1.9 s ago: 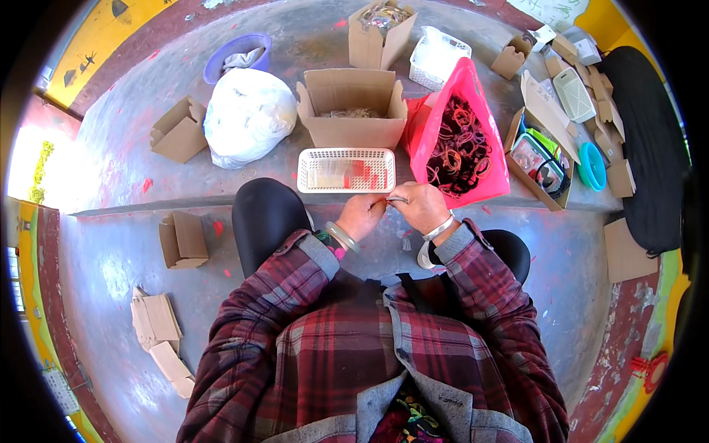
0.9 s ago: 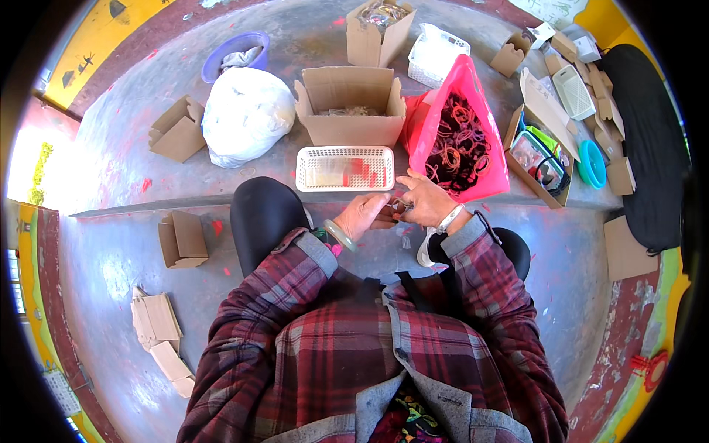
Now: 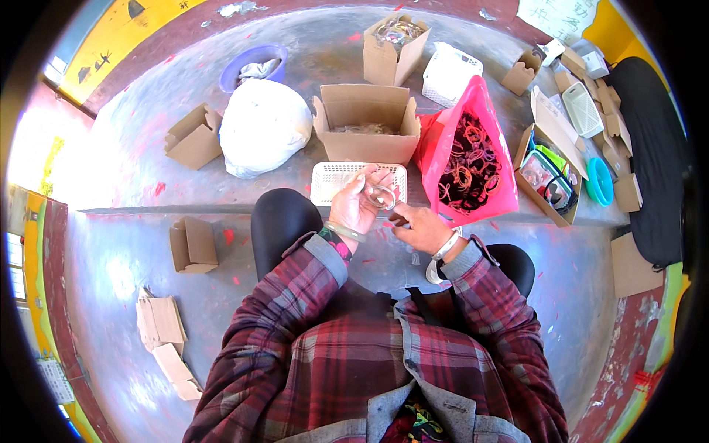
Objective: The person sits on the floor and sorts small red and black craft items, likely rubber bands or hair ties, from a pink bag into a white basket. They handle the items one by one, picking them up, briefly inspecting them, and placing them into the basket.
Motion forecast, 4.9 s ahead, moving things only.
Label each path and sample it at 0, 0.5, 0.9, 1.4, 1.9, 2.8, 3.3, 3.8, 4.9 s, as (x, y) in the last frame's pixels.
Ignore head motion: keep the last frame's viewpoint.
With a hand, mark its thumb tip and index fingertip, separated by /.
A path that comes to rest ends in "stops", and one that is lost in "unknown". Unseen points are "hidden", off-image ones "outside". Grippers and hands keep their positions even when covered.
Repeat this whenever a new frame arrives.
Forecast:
left hand: (361, 174)/(374, 168) (362, 175)/(385, 178) (379, 183)/(394, 184) (385, 190)/(396, 186) (362, 175)/(382, 174) (370, 183)/(389, 183) (360, 179)/(374, 176) (374, 185)/(389, 180) (372, 183)/(385, 179)
right hand: (395, 230)/(388, 210) (406, 222)/(392, 208) (403, 226)/(395, 214) (398, 228)/(391, 209) (396, 230)/(389, 217) (400, 227)/(396, 217) (394, 216)/(391, 202) (398, 221)/(401, 219) (400, 216)/(403, 214)

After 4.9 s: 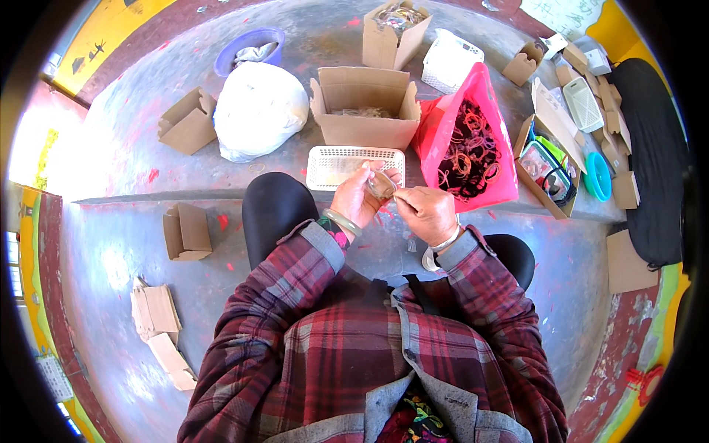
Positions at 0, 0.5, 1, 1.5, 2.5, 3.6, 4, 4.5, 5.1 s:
brown hair tie with bead: (381, 185) (379, 184) (385, 189) (378, 184) (372, 180) (373, 177) (388, 173) (403, 208) (403, 203)
small clear plastic bag: (376, 181) (374, 179) (375, 181) (372, 179) (369, 177) (373, 175) (387, 171) (403, 206) (400, 199)
left hand: (370, 167)/(384, 163) (363, 163)/(384, 162) (378, 171)/(392, 169) (369, 167)/(381, 163) (367, 167)/(379, 162) (373, 168)/(381, 163) (392, 177)/(403, 184) (410, 210)/(413, 200) (395, 187)/(403, 184)
right hand: (400, 201)/(402, 199) (398, 209)/(385, 185) (401, 212)/(384, 182) (401, 212)/(382, 184) (400, 209)/(389, 182) (384, 191)/(382, 194) (412, 181)/(415, 183) (424, 209)/(427, 201) (410, 189)/(408, 187)

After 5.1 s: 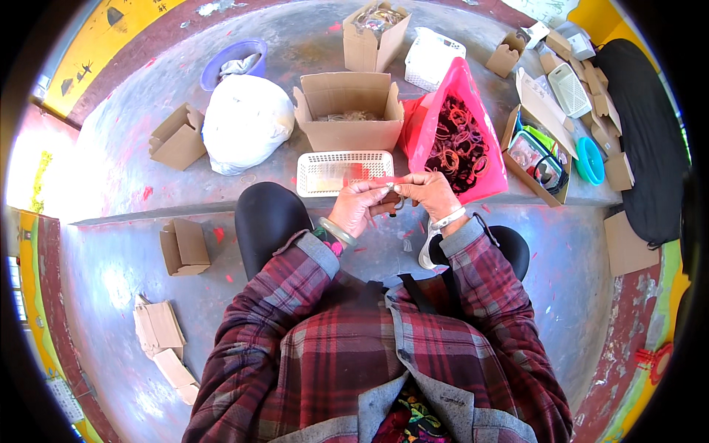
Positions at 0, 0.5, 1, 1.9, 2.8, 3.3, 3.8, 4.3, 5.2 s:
left hand: (382, 188)/(390, 184) (379, 188)/(385, 184) (380, 191)/(386, 187) (379, 188)/(386, 185) (376, 185)/(382, 184) (375, 187)/(383, 182) (375, 187)/(382, 185) (384, 193)/(392, 188) (386, 203)/(395, 202)
right hand: (398, 189)/(396, 186) (395, 187)/(393, 184) (394, 190)/(393, 188) (393, 189)/(394, 187) (391, 189)/(393, 190) (394, 189)/(394, 189) (405, 184)/(404, 182) (397, 193)/(392, 185) (394, 205)/(395, 199)

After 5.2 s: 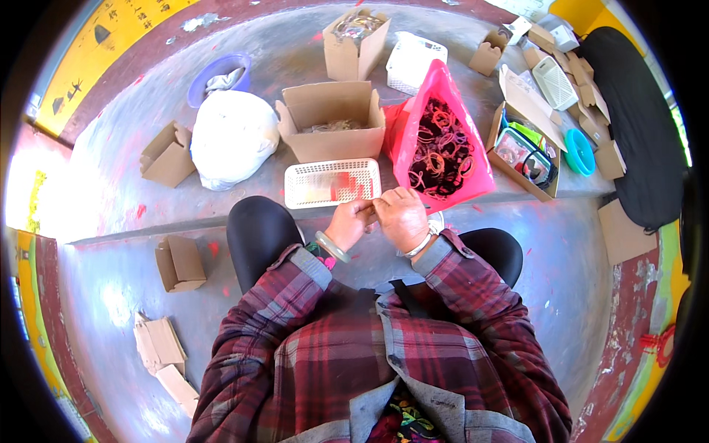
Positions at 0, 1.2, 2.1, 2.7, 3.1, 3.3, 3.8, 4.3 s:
thin red peel-off strip: hidden hidden hidden hidden hidden (373, 200) (444, 180) (530, 233)
left hand: (373, 210)/(382, 209) (369, 221)/(374, 223) (370, 220)/(374, 218) (374, 216)/(379, 219) (371, 213)/(378, 210) (372, 207)/(380, 203) (363, 200)/(373, 197) (363, 202)/(372, 200)
right hand: (380, 213)/(381, 206) (381, 220)/(382, 217) (379, 219)/(381, 216) (379, 214)/(382, 212) (380, 211)/(384, 208) (386, 201)/(388, 201) (463, 177)/(461, 173) (540, 231)/(539, 230)

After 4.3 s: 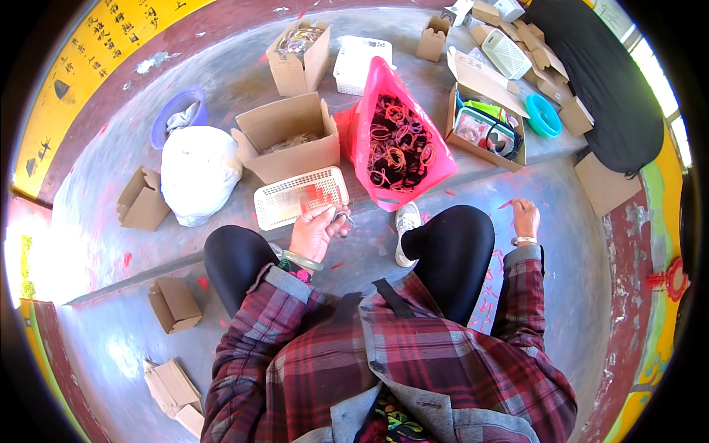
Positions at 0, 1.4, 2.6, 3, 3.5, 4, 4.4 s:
brown hair tie with bead: (341, 221) (342, 227) (344, 227) (351, 227) stops
small clear plastic bag: (339, 220) (341, 226) (342, 225) (350, 223) (353, 226) stops
thin red peel-off strip: (505, 205) (497, 221) hidden hidden hidden hidden hidden
left hand: (329, 210)/(338, 207) (329, 213)/(339, 211) (334, 213)/(343, 207) (336, 211)/(345, 206) (344, 214)/(351, 211) (345, 215)/(351, 215) (347, 219)/(353, 218)
right hand: (515, 201)/(514, 200) (505, 235)/(506, 223) (471, 181)/(465, 174) (354, 214)/(355, 212) (358, 214)/(357, 214) stops

